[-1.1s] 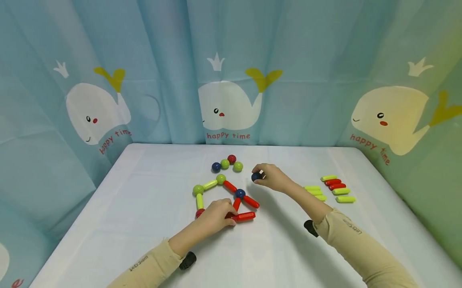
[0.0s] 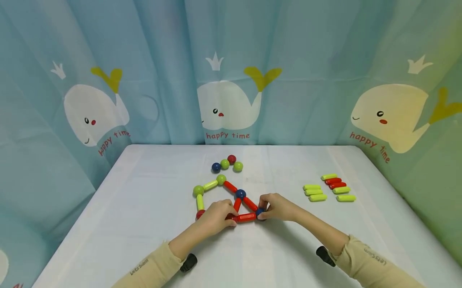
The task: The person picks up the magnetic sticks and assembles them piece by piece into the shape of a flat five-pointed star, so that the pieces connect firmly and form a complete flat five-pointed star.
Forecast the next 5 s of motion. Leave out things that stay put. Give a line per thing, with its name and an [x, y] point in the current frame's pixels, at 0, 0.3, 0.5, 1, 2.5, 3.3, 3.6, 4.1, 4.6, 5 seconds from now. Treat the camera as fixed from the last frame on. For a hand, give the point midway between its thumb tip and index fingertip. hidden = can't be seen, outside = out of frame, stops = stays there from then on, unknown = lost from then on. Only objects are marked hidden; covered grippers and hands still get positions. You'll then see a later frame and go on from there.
blue magnetic ball: [261, 214] [261, 214] [260, 216] [250, 238] [215, 242] stops
lime green magnetic stick: [318, 198] [318, 198] [318, 198] [318, 198] [311, 200] [266, 213] [258, 218] [251, 221] stops
left hand: [247, 221] [247, 221] [245, 219] [231, 230] [229, 216] [248, 218] stops
right hand: [269, 215] [269, 216] [269, 219] [273, 233] [318, 204] [274, 215] [266, 220] [261, 223] [265, 219] [295, 200]

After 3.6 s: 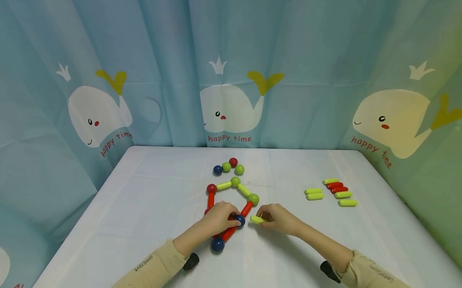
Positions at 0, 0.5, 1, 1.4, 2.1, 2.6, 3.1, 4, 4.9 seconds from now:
lime green magnetic stick: [259, 221] [253, 224] [254, 225] [255, 225] [255, 225] [255, 225] [255, 225] [253, 221] [248, 217]
lime green magnetic stick: [315, 196] [315, 196] [315, 196] [315, 196] [314, 197] [304, 201] [278, 203] [257, 206] [252, 205]
right hand: [268, 223] [262, 226] [267, 222] [297, 203] [322, 200] [311, 203] [284, 205] [262, 204] [258, 202]

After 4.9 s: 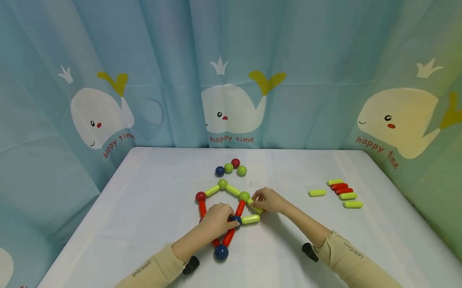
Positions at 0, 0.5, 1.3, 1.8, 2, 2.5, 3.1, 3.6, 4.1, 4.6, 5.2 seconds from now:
magnetic stick and ball frame: [223, 211] [223, 211] [223, 211] [223, 211] [223, 211] [223, 211] [223, 211] [224, 211] [224, 211] [226, 211] [229, 218]
blue magnetic ball: [221, 253] [221, 253] [221, 253] [221, 253] [221, 253] [221, 253] [221, 253] [221, 253] [221, 253] [221, 253] [207, 254]
lime green magnetic stick: [250, 219] [250, 219] [250, 219] [250, 219] [250, 219] [250, 219] [250, 219] [250, 219] [250, 219] [250, 219] [249, 235]
lime green magnetic stick: [255, 207] [254, 206] [254, 206] [254, 206] [254, 206] [254, 206] [254, 206] [254, 206] [254, 206] [254, 206] [258, 222]
green magnetic ball: [242, 170] [242, 170] [242, 170] [241, 171] [245, 173] [250, 181] [258, 194] [267, 208] [265, 216] [265, 219] [265, 239]
left hand: [244, 223] [244, 223] [245, 223] [244, 223] [245, 224] [244, 223] [244, 222] [244, 223] [244, 223] [244, 223] [244, 232]
right hand: [261, 204] [261, 188] [251, 169] [250, 172] [253, 175] [256, 181] [265, 195] [274, 207] [273, 215] [271, 218] [286, 216]

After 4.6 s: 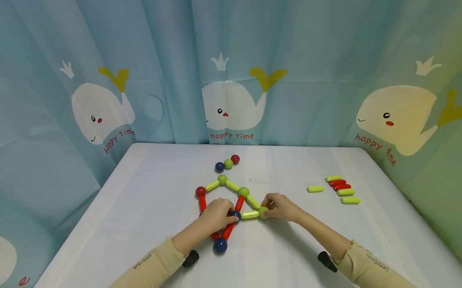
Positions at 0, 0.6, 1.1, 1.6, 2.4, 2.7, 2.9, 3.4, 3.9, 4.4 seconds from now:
magnetic stick and ball frame: [226, 206] [229, 213] [231, 217] [231, 213] [229, 213] [229, 213] [229, 213] [229, 213] [224, 211] [224, 210]
blue magnetic ball: [220, 246] [207, 247] [193, 234] [191, 228] [185, 211] stops
lime green magnetic stick: [250, 214] [248, 229] [235, 241] [225, 233] [222, 238] stops
lime green magnetic stick: [253, 202] [257, 217] [251, 237] [241, 234] [235, 235] stops
green magnetic ball: [264, 213] [264, 232] [248, 253] [232, 249] [226, 249] stops
lime green magnetic stick: [315, 189] [315, 189] [315, 189] [313, 188] [280, 201] [267, 211] [263, 216] [261, 216] [256, 215] [256, 215]
left hand: [244, 218] [243, 227] [232, 231] [226, 220] [253, 219] [258, 221] [259, 222] [258, 223] [252, 222] [251, 222]
right hand: [271, 213] [285, 212] [318, 187] [322, 192] [288, 204] [275, 213] [271, 217] [269, 218] [282, 211] [325, 204]

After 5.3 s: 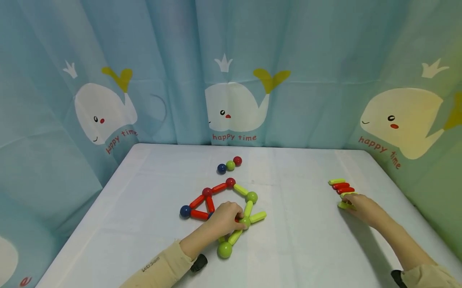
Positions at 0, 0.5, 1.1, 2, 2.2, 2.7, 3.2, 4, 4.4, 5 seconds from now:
lime green magnetic stick: [346, 206] [295, 202] [268, 203] [265, 207] stops
green magnetic ball: [230, 166] [230, 166] [230, 166] [230, 166] [230, 166] [230, 166] [230, 166] [234, 168] [242, 172] [257, 182]
right hand: [353, 208] [300, 203] [273, 203] [269, 206] [269, 204] [255, 175] [242, 168] [241, 172] [249, 176] [262, 182]

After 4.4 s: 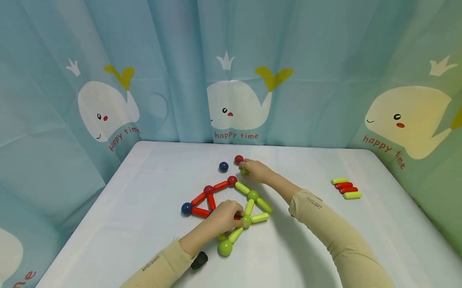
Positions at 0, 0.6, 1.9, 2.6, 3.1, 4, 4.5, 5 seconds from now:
green magnetic ball: [244, 170] [258, 181] [276, 204] [284, 213] [273, 213] stops
right hand: [250, 174] [264, 181] [284, 205] [290, 216] [280, 214] [275, 210] stops

